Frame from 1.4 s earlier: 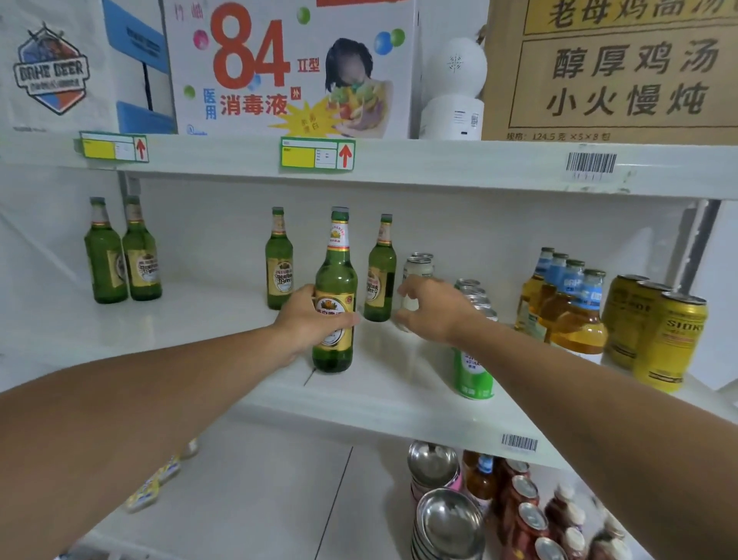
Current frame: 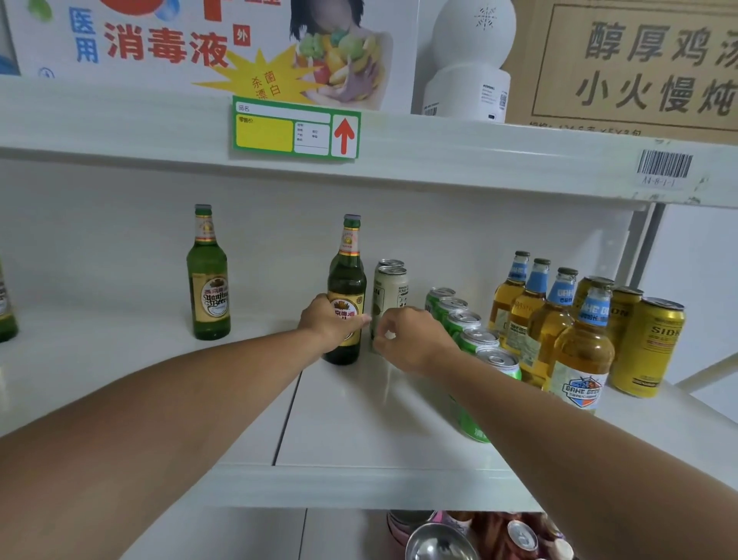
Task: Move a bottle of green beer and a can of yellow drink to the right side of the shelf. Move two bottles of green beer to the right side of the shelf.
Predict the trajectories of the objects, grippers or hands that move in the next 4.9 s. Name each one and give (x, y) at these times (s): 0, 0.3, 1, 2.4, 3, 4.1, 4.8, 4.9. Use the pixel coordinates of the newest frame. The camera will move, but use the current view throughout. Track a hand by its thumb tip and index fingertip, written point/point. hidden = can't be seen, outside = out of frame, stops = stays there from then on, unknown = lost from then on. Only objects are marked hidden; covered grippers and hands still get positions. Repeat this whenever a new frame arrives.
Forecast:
green beer bottle: (209, 282) (209, 282) (209, 282) (209, 282) (181, 279) (56, 290) (220, 317) (248, 323)
green beer bottle: outside outside outside outside outside outside (10, 337) (47, 335)
left hand: (373, 320)/(342, 309) (334, 344)/(306, 310) (126, 425)/(101, 382) outside outside outside (49, 355)/(33, 335) (81, 353)/(66, 334)
right hand: (376, 335)/(378, 338) (369, 343)/(372, 335) (258, 383)/(263, 360) (179, 291)/(234, 270) (147, 285)/(190, 282) (3, 299)/(69, 288) (173, 334)/(233, 311) (204, 338)/(259, 318)

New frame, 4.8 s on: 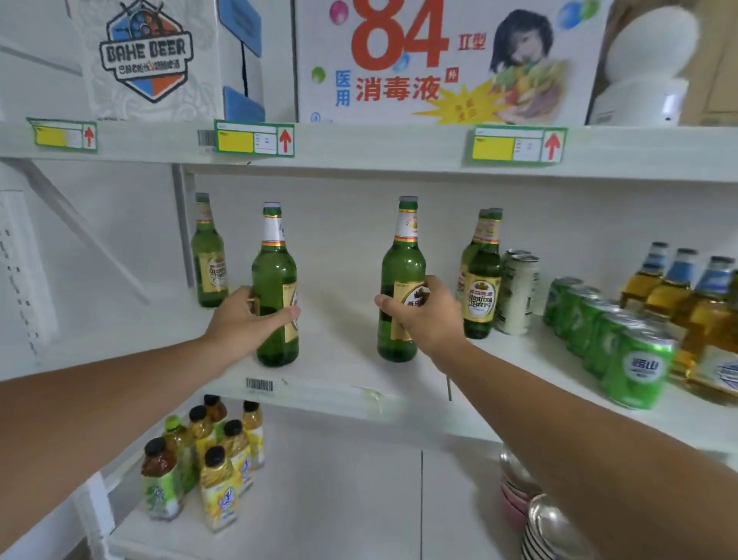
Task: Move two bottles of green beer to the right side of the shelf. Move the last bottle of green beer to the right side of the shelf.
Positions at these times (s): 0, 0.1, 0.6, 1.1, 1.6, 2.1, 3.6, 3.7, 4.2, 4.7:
green beer bottle: (402, 289) (426, 294) (516, 311) (500, 298) (489, 295) stops
green beer bottle: (274, 294) (296, 294) (388, 297) (405, 288) (402, 294) (451, 301) (495, 305) (494, 311) stops
left hand: (300, 308)/(281, 295) (320, 308)/(302, 295) (413, 314)/(390, 299) (427, 307)/(407, 291) (422, 311)/(405, 296) (473, 319)/(453, 302) (525, 341)/(475, 317) (510, 350)/(453, 310) (309, 347)/(294, 328) (119, 357)/(111, 335)
right hand: (378, 297)/(409, 285) (401, 302)/(432, 291) (491, 319)/(523, 309) (481, 305)/(506, 295) (468, 301)/(492, 299) (497, 329)/(528, 300) (531, 357)/(543, 325) (530, 356)/(542, 330) (414, 348)/(410, 348) (225, 345)/(241, 323)

